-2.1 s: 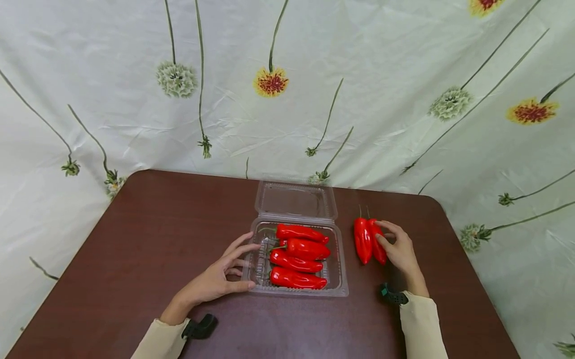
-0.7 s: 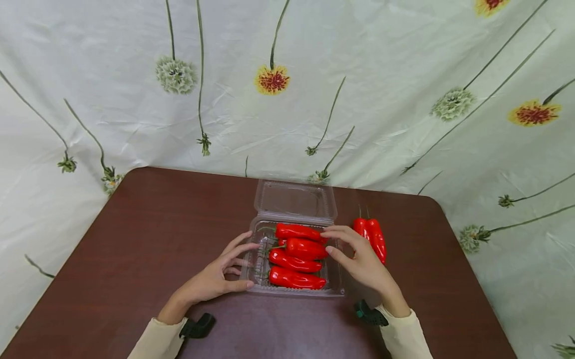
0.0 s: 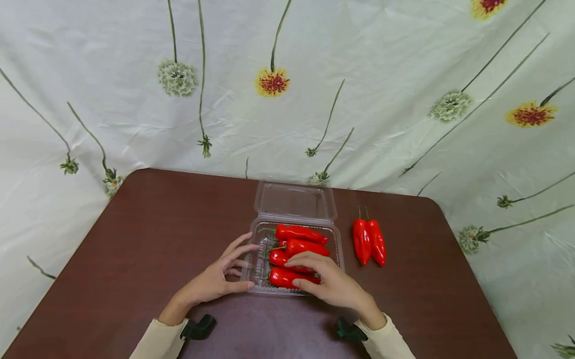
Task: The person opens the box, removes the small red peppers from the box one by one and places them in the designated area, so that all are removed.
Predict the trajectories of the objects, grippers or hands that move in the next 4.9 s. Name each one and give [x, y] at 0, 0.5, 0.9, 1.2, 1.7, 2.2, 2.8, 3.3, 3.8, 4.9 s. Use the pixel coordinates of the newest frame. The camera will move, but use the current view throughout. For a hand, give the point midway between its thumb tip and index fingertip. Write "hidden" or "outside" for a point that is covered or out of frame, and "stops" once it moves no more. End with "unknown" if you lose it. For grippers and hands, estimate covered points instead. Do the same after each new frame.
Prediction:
red pepper: [291, 279] [291, 280] [291, 280] [290, 279] [293, 278] [294, 276] [301, 263] [315, 251] [330, 240] [387, 226]
right hand: [278, 274] [274, 277] [274, 277] [272, 277] [271, 277] [272, 275] [283, 262] [298, 250] [310, 242] [372, 220]

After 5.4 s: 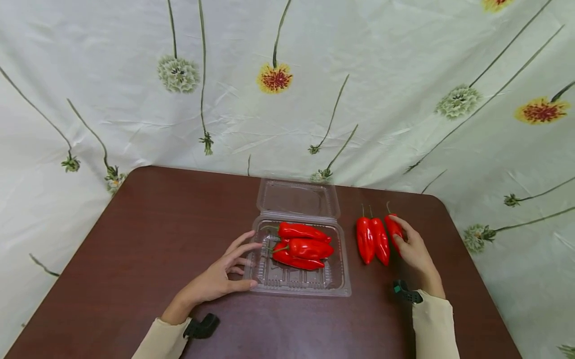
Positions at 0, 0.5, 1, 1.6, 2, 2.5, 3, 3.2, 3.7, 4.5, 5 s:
right hand: [380, 224] [381, 226] [381, 228] [383, 226] [386, 222] [346, 223] [313, 237] [306, 241] [294, 251] [292, 253] [290, 254]

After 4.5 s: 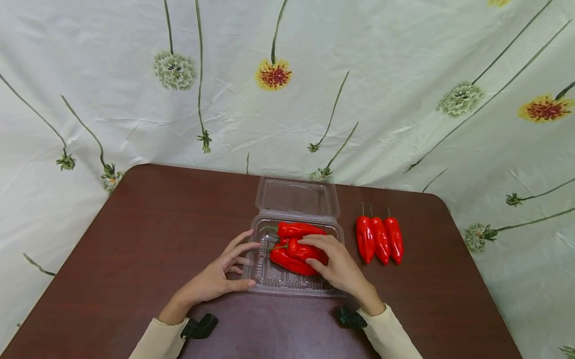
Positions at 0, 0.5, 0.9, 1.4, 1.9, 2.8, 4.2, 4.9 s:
red pepper: [306, 251] [308, 255] [309, 254] [312, 250] [330, 242] [379, 224] [416, 239] [411, 240]
right hand: [291, 252] [288, 253] [290, 250] [292, 245] [313, 231] [361, 213] [401, 224] [395, 227]

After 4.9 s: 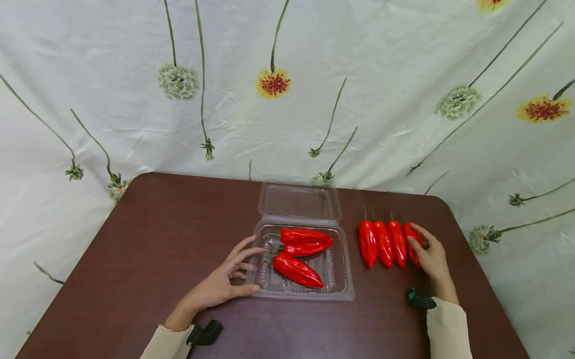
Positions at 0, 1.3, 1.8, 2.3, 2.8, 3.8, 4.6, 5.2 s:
right hand: [397, 229] [405, 228] [402, 222] [370, 221] [328, 236] [282, 272] [278, 277] [278, 275]

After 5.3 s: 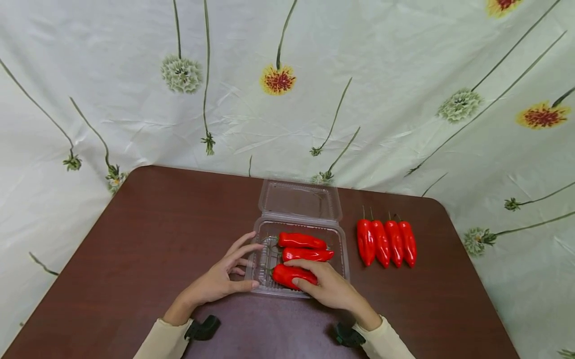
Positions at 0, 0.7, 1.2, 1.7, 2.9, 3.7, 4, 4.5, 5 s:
red pepper: [295, 277] [300, 268] [312, 255] [327, 244] [374, 269] [376, 286] [375, 288] [377, 293] [379, 294]
right hand: [276, 273] [282, 266] [291, 255] [305, 241] [354, 260] [353, 278] [352, 282] stops

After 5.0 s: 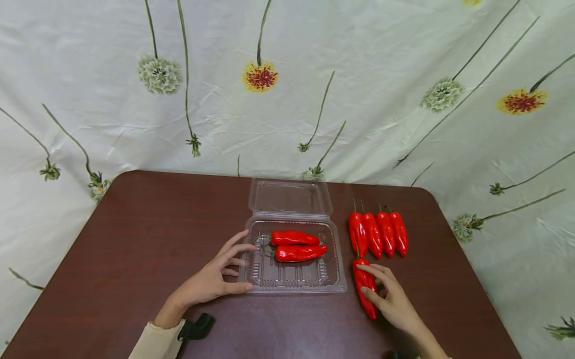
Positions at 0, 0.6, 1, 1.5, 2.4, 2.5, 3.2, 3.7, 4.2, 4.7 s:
red pepper: [365, 287] [361, 268] stops
red pepper: [299, 253] [299, 253] [299, 253] [299, 253] [293, 255] [292, 256] [292, 258] [294, 261] [296, 265] [298, 261]
right hand: [347, 277] [348, 268] [329, 263] [303, 261] [284, 257] [283, 258] [282, 261] [279, 263] [279, 267] [280, 261]

